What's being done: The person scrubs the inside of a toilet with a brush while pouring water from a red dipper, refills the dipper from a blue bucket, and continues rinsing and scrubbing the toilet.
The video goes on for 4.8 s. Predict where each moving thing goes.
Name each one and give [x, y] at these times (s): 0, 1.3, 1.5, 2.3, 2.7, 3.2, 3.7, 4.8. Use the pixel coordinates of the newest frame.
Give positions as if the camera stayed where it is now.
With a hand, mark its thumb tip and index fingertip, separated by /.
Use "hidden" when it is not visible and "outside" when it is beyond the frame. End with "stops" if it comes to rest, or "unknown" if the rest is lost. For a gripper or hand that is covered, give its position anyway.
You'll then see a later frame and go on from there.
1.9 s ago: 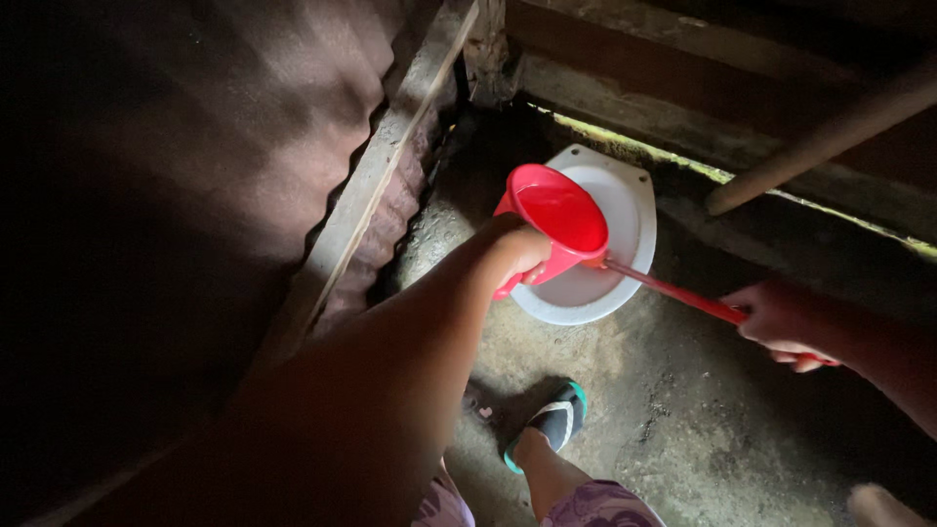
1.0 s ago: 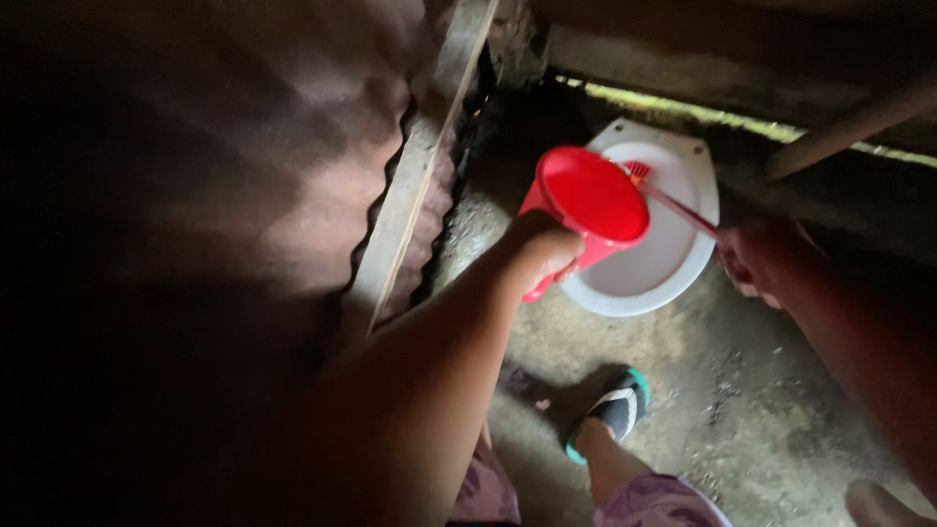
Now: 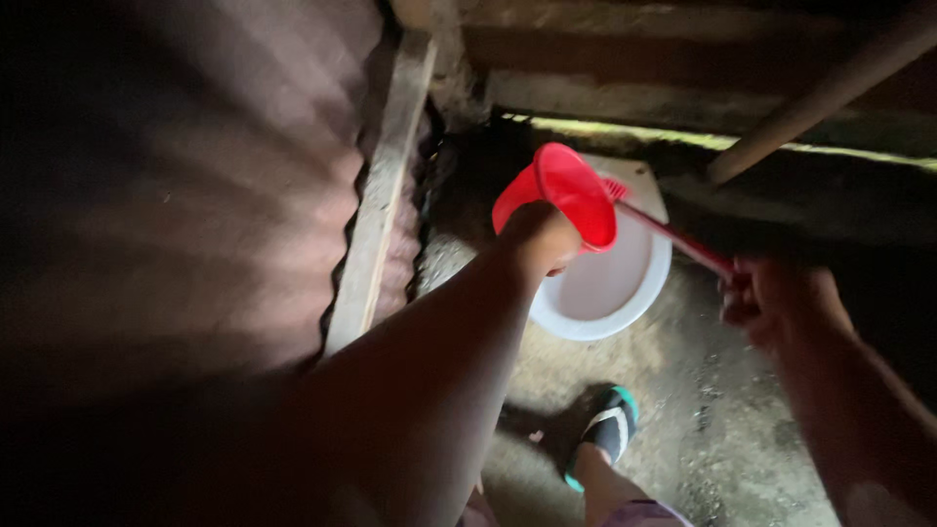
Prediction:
red plastic dipper: [558, 199] [493, 233] [489, 237] [508, 218] [508, 203] [515, 254] [503, 317] [518, 303]
red long-handled toilet brush: [676, 237] [612, 241] [585, 267] [600, 283] [603, 271] [616, 283] [651, 369] [686, 387]
left hand: [567, 234]/[569, 244] [487, 276]/[486, 290] [488, 271]/[488, 280] [515, 249]/[513, 261] [523, 230]/[519, 242] [523, 277]/[520, 286] [510, 344]/[508, 349] [556, 352]/[546, 343]
right hand: [721, 229]/[721, 240] [632, 253]/[628, 265] [620, 286]/[615, 297] [621, 309]/[612, 320] [616, 302]/[613, 302] [629, 320]/[622, 316] [718, 423]/[704, 413] [711, 441]/[682, 417]

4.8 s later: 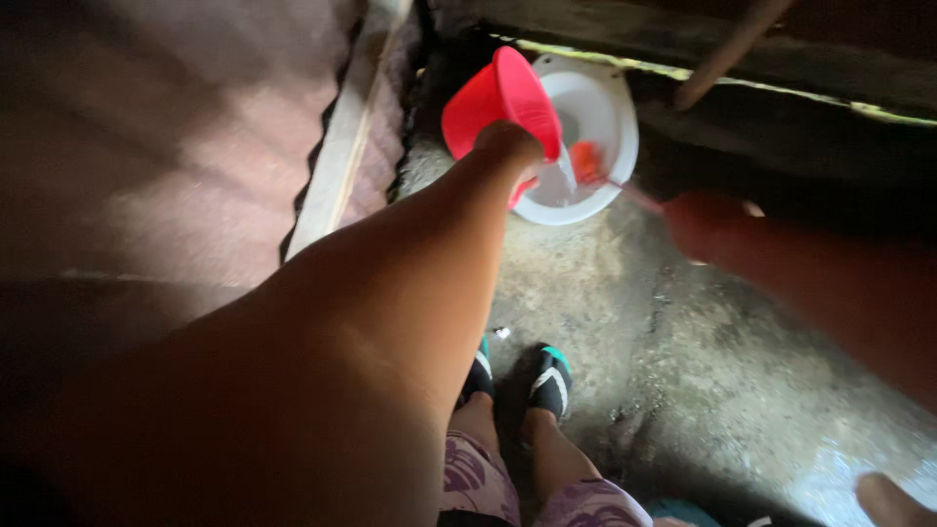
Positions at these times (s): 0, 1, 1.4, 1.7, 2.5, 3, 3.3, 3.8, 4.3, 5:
red plastic dipper: [502, 110] [473, 164] [462, 160] [480, 142] [517, 74] [434, 121] [423, 131] [424, 124] [412, 145] [451, 143]
red long-handled toilet brush: [644, 201] [612, 210] [580, 215] [632, 195] [589, 216] [634, 208] [601, 225] [629, 196] [536, 210] [547, 138]
left hand: [533, 159]/[524, 157] [506, 207]/[506, 208] [489, 204]/[492, 206] [511, 191]/[507, 189] [538, 149]/[530, 142] [481, 151]/[478, 151] [463, 181]/[461, 190] [456, 191]/[448, 185] [444, 205]/[439, 201] [464, 203]/[462, 197]
right hand: [661, 243]/[639, 234] [629, 226]/[615, 214] [619, 218]/[608, 208] [623, 190]/[615, 183] [629, 227]/[623, 223] [612, 207]/[600, 195] [610, 233]/[593, 214] [614, 264]/[591, 237] [556, 218]/[559, 212] [551, 154]/[552, 153]

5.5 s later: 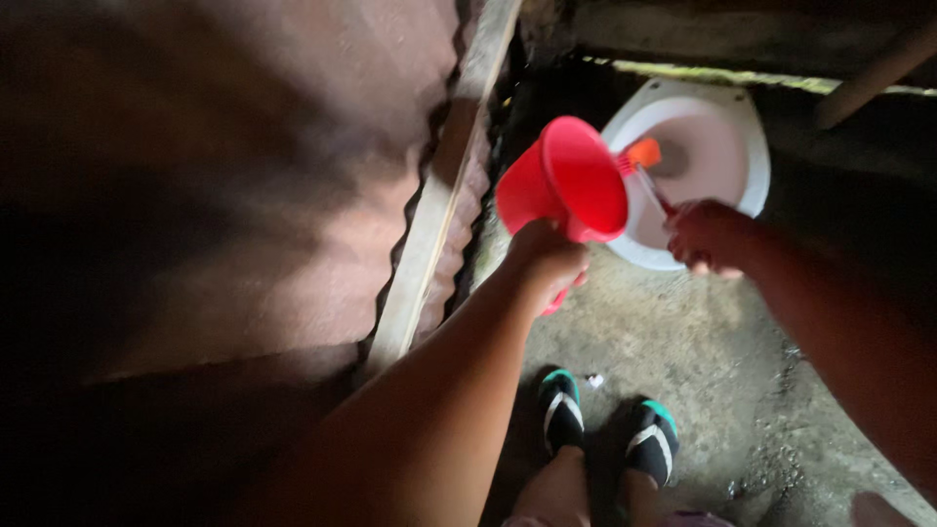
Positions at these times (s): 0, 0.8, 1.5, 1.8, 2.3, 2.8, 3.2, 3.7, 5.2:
red plastic dipper: [564, 184] [562, 202] [557, 215] [563, 215] [770, 282] outside outside outside outside
red long-handled toilet brush: [662, 202] [733, 254] [754, 278] [754, 286] [908, 375] outside outside outside outside
left hand: [575, 256]/[576, 253] [585, 262]/[586, 258] [582, 283]/[586, 277] [576, 287]/[577, 283] [765, 352]/[746, 361] outside outside outside outside
right hand: [687, 248]/[681, 244] [705, 270]/[687, 260] [735, 304]/[709, 282] [821, 328]/[791, 295] [911, 484]/[890, 460] outside outside outside outside

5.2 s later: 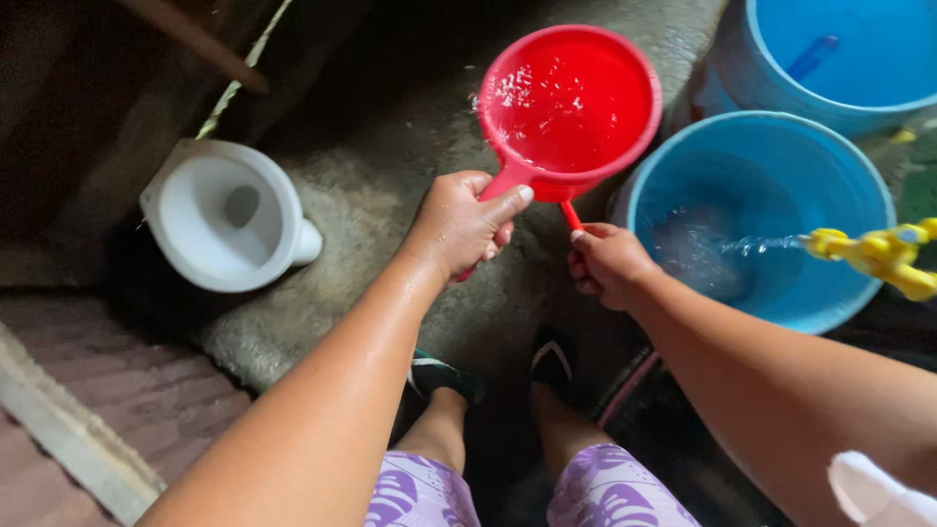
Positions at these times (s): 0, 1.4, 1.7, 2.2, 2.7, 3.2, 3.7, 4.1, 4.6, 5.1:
red plastic dipper: [567, 117] [373, 199] [357, 185] [336, 190] [302, 174] [262, 193] [106, 230] [40, 342] outside outside
red long-handled toilet brush: [571, 217] [448, 195] [435, 196] [443, 211] [449, 215] [421, 212] [275, 148] [179, 223] [41, 483] outside
left hand: [529, 192]/[514, 215] [375, 212]/[376, 215] [370, 221]/[366, 220] [358, 221]/[357, 226] [313, 211]/[329, 210] [294, 216]/[297, 216] [143, 244]/[155, 247] [87, 345]/[109, 345] outside outside
right hand: [571, 232]/[564, 229] [485, 212]/[489, 216] [474, 223]/[468, 215] [479, 231]/[479, 230] [487, 238]/[487, 237] [456, 223]/[459, 228] [267, 126]/[268, 140] [134, 163]/[128, 186] outside outside

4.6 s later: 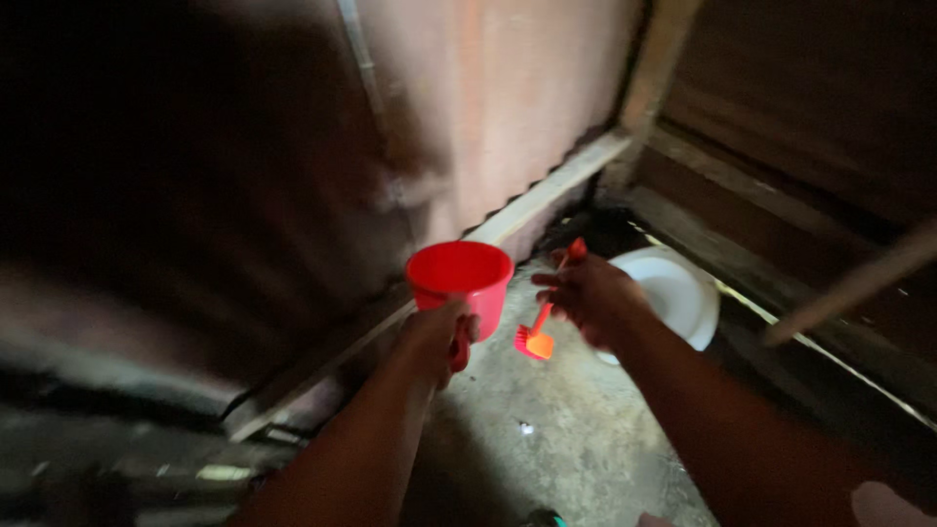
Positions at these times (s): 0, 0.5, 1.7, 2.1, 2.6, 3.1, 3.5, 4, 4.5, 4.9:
red plastic dipper: [460, 288] [444, 254] outside outside [106, 514] [43, 499] [67, 501] outside outside outside
red long-handled toilet brush: [550, 300] [501, 287] [560, 473] [383, 517] [144, 374] [62, 352] [91, 354] [42, 343] [140, 412] hidden
left hand: [467, 301]/[468, 311] [454, 266]/[456, 274] outside outside [147, 497]/[176, 489] [89, 478]/[112, 481] [112, 481]/[135, 481] [173, 514]/[204, 499] outside outside
right hand: [565, 271]/[554, 259] [516, 214]/[508, 210] [435, 380]/[421, 382] [222, 424]/[217, 422] outside outside outside outside outside outside

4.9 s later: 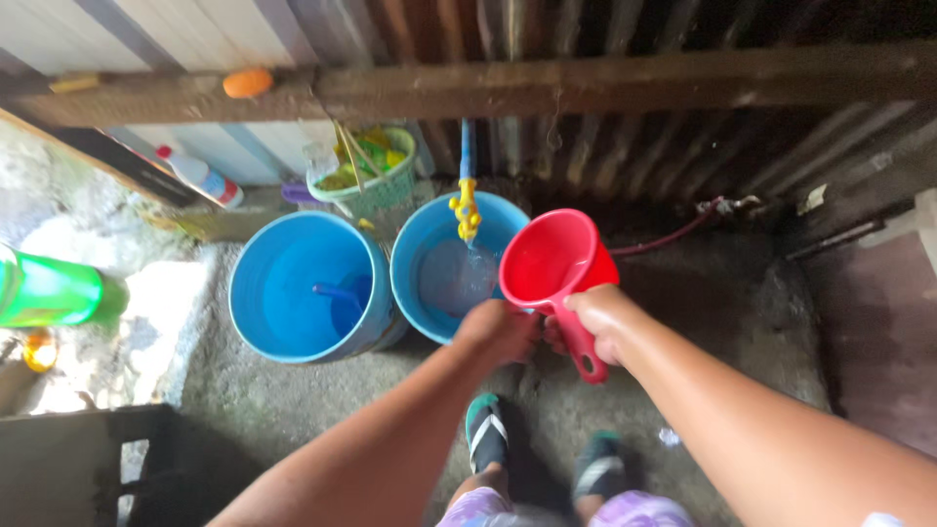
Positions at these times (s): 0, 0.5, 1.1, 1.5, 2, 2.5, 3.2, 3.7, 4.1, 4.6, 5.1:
red plastic dipper: [559, 269] [484, 287] [471, 295] [460, 303] [347, 294] [152, 250] [87, 253] [132, 330] [156, 295] [156, 325] [78, 408]
left hand: [521, 305]/[519, 321] [369, 405]/[362, 379] [331, 348]/[337, 359] [320, 340]/[326, 351] [287, 298]/[298, 298] [166, 209]/[178, 211] [157, 235]/[167, 226] [88, 361]/[101, 370] [145, 406]/[167, 415] [80, 489]/[107, 487] outside
right hand: [564, 304]/[549, 305] [507, 313]/[511, 314] [481, 323]/[485, 311] [487, 318]/[493, 329] [377, 331]/[380, 334] [183, 284]/[191, 281] [133, 299]/[141, 302] [150, 334]/[161, 338] [169, 315]/[191, 322] [154, 340]/[165, 328] [112, 458]/[126, 444]

